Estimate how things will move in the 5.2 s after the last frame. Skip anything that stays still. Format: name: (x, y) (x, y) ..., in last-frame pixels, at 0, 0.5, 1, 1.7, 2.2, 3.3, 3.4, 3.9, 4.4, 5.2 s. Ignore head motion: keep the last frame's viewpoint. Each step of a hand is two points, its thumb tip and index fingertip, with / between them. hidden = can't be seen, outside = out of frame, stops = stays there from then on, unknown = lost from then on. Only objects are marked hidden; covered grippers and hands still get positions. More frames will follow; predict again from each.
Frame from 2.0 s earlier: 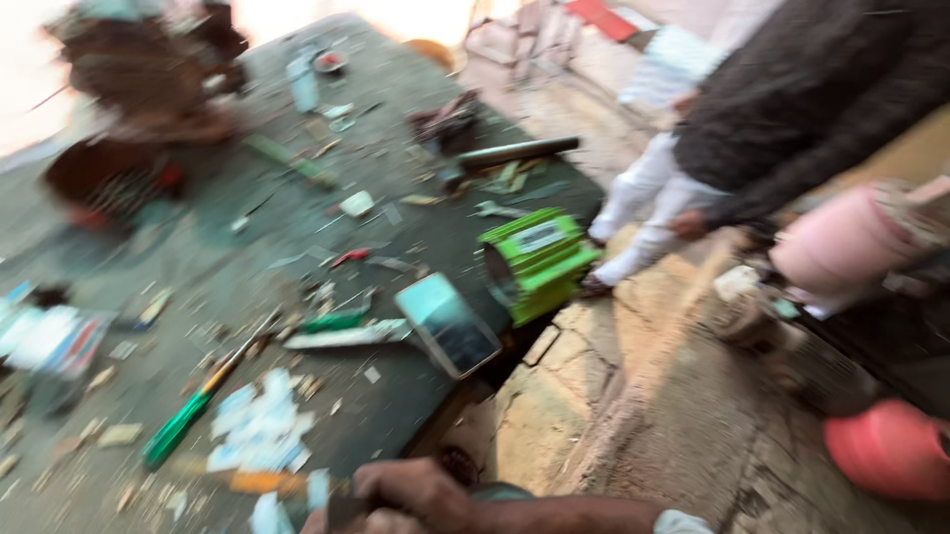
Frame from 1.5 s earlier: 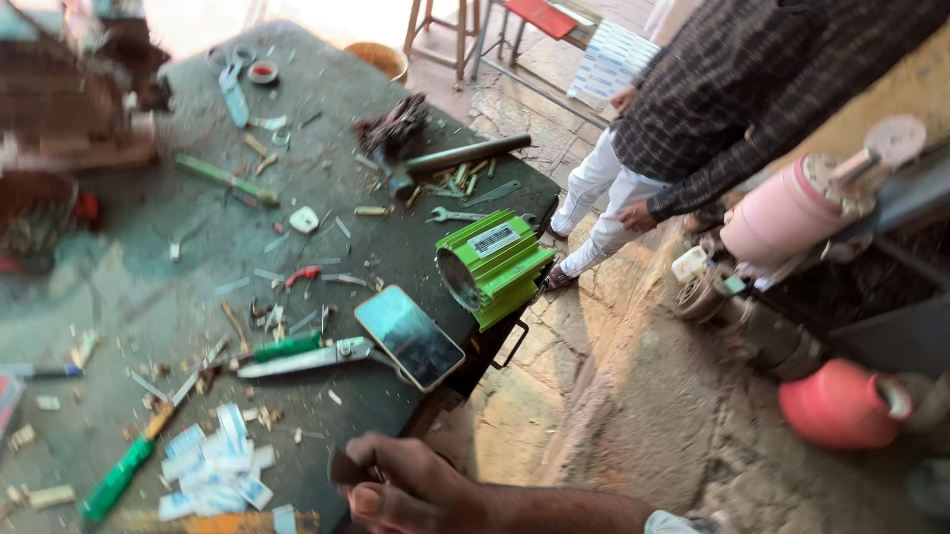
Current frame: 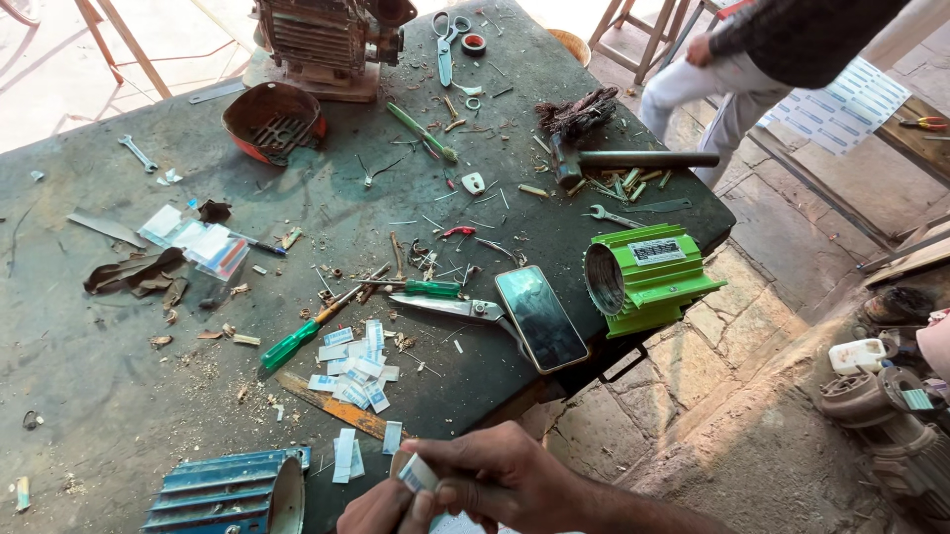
flat metal strip: (404, 464) (471, 456) (526, 449) (507, 451) (426, 448) (425, 470) (424, 470) (425, 473) (435, 482) (461, 404)
white insulation paper piece with blue print: (419, 476) (398, 521) (406, 469) hidden hidden hidden hidden hidden hidden hidden
white insulation paper piece with blue print: (346, 444) (346, 444) (346, 444) (339, 453) (396, 484) hidden hidden (396, 456) (399, 460) (403, 466)
left hand: (421, 482)/(425, 486) (426, 481)/(428, 483) (403, 477)/(400, 483) (348, 462)/(340, 466) (415, 495)/(410, 473) (403, 489)/(408, 470) (404, 488)/(409, 470) (402, 479)/(407, 464) (402, 479)/(408, 473) (406, 480)/(398, 460)
right hand: (443, 484)/(406, 439) (445, 476)/(395, 486) (520, 410)/(486, 396) (497, 424)/(465, 410) (429, 466)/(412, 425) (441, 485)/(413, 450) (441, 486)/(412, 450) (447, 493)/(407, 446) (458, 533)/(401, 445) (442, 454)/(433, 459)

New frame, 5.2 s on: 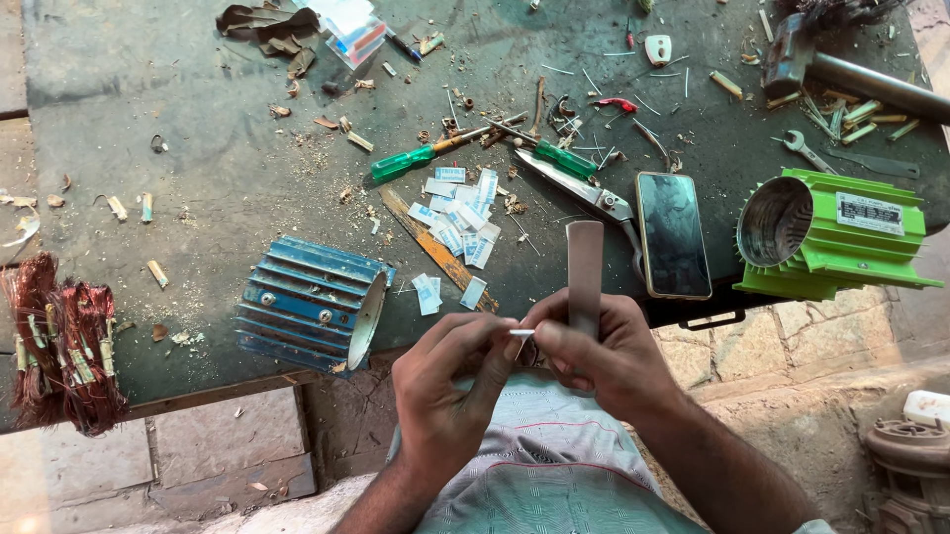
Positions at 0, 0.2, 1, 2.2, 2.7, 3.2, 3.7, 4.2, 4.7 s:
flat metal strip: (585, 289) (591, 296) (598, 340) (540, 344) (542, 364) (544, 383) (556, 348) (503, 340) (541, 413)
white insulation paper piece with blue print: (521, 332) (525, 343) (532, 372) hidden (500, 360) (489, 399) (504, 357) (509, 364) (511, 423)
left hand: (513, 344)/(510, 322) (517, 354)/(511, 334) (524, 378)/(523, 365) (529, 377)/(530, 372) (487, 352)/(489, 336) (497, 388)/(482, 327) (516, 385)/(511, 371) (514, 387)/(508, 393) (520, 453)/(517, 446)
right hand: (549, 332)/(532, 330) (544, 344)/(535, 338) (541, 378)/(549, 369) (554, 369)/(536, 372) (606, 362)/(590, 357) (514, 395)/(515, 378) (530, 366)/(542, 366) (529, 392)/(511, 322) (558, 409)/(500, 390)

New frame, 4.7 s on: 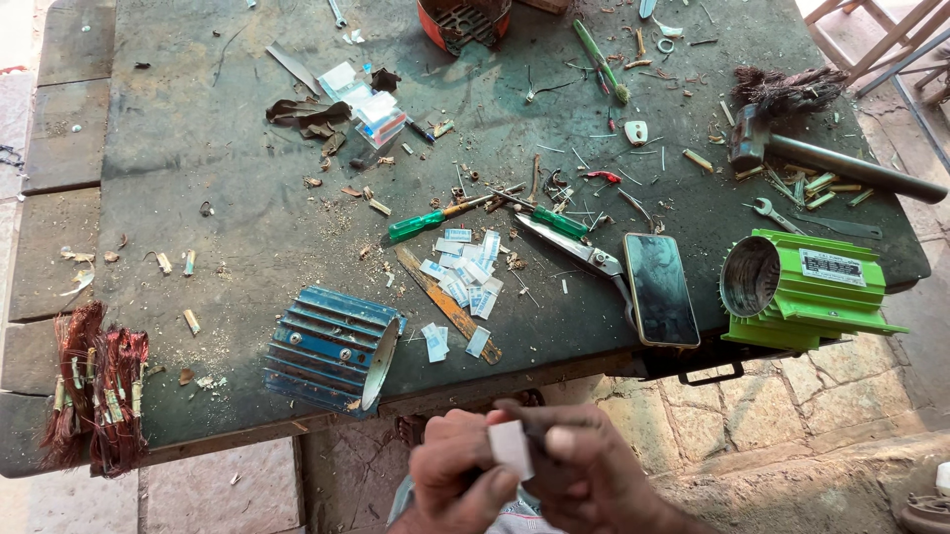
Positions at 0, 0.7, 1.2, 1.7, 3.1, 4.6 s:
flat metal strip: (537, 442) (529, 391) (535, 368) (514, 399) (535, 437) (580, 375)
white insulation paper piece with blue print: (509, 448) (501, 395) (479, 379) (492, 393) hidden (513, 411)
left hand: (516, 470)/(514, 468) (513, 406)/(508, 382) (491, 383)/(496, 370) (498, 411)/(503, 394) (505, 426)/(515, 418) (506, 414)/(501, 403)
right hand: (552, 436)/(499, 422) (529, 416)/(531, 369) (549, 393)/(532, 336) (533, 420)/(509, 377) (555, 487)/(508, 391) (526, 414)/(529, 409)

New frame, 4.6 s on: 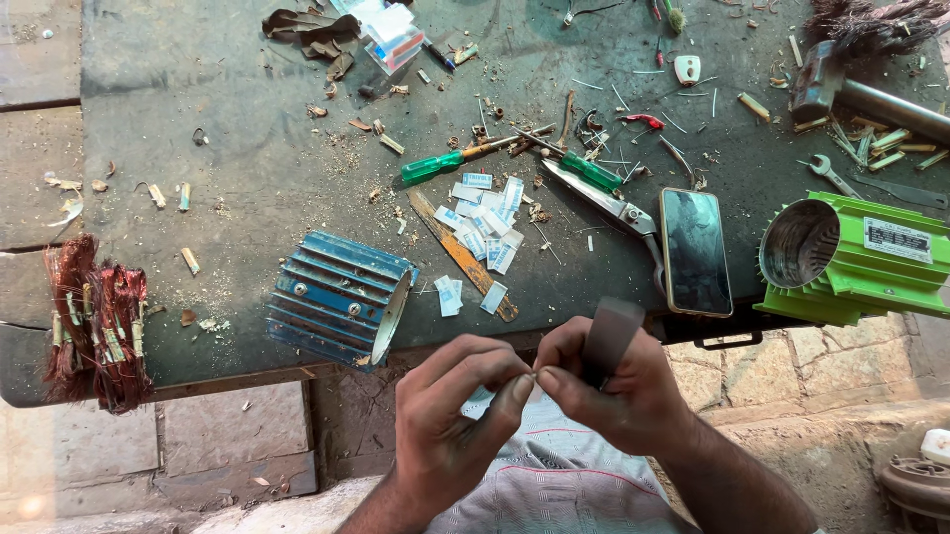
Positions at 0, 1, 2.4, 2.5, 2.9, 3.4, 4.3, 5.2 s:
flat metal strip: (607, 341) (535, 359) (607, 328) (607, 329) (538, 342) (541, 312) (545, 271) (546, 321)
white insulation paper piece with blue print: (533, 375) hidden (526, 343) (524, 344) (514, 341) (521, 386) hidden hidden
white insulation paper piece with blue print: (444, 288) (444, 288) (444, 288) (444, 288) (444, 288) (444, 288) (442, 291) (476, 328)
left hand: (527, 380)/(522, 368) (525, 385)/(520, 376) (543, 375)/(528, 367) (539, 372)/(527, 369) (518, 356)/(509, 363) (523, 408)/(516, 401) (453, 305)/(426, 277) (488, 343)/(472, 320)
right hand: (545, 379)/(549, 373) (547, 379)/(533, 375) (553, 354)/(548, 354) (553, 355)/(544, 355) (538, 365)/(524, 295) (560, 378)/(513, 349) (530, 278)/(529, 246) (557, 334)/(536, 298)

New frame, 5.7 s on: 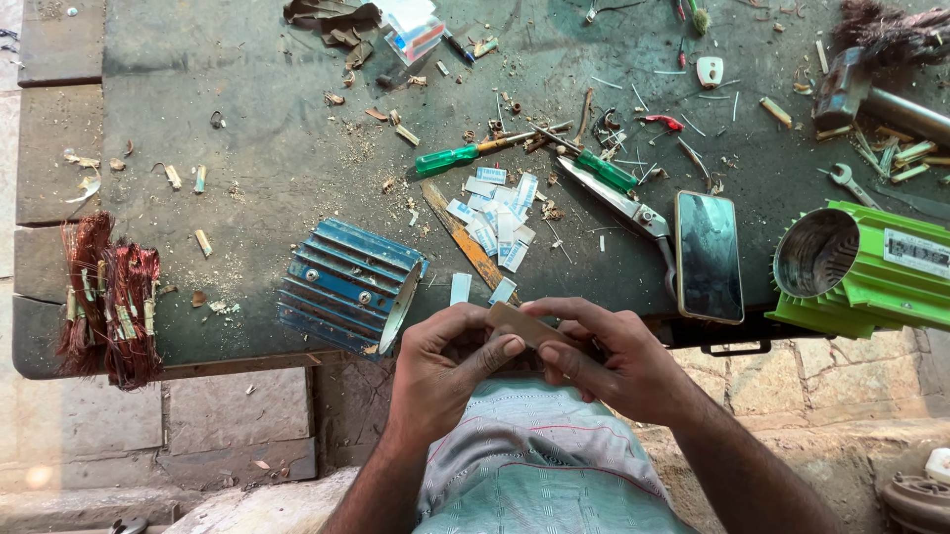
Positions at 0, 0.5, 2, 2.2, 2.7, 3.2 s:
flat metal strip: (531, 331) (533, 346) (536, 372) (586, 307) (587, 307) (597, 338)
white insulation paper piece with blue print: (493, 323) (504, 326) (503, 356) (515, 359) (525, 358) (535, 364)
left hand: (512, 346)/(511, 330) (509, 355)/(514, 343) (524, 387)/(521, 373) (515, 366)/(516, 338) (515, 362)/(513, 344) (531, 375)/(524, 354)
right hand: (548, 356)/(527, 306) (546, 368)/(524, 320) (559, 398)/(518, 328) (565, 338)/(541, 299) (547, 354)/(535, 347) (545, 366)/(549, 359)

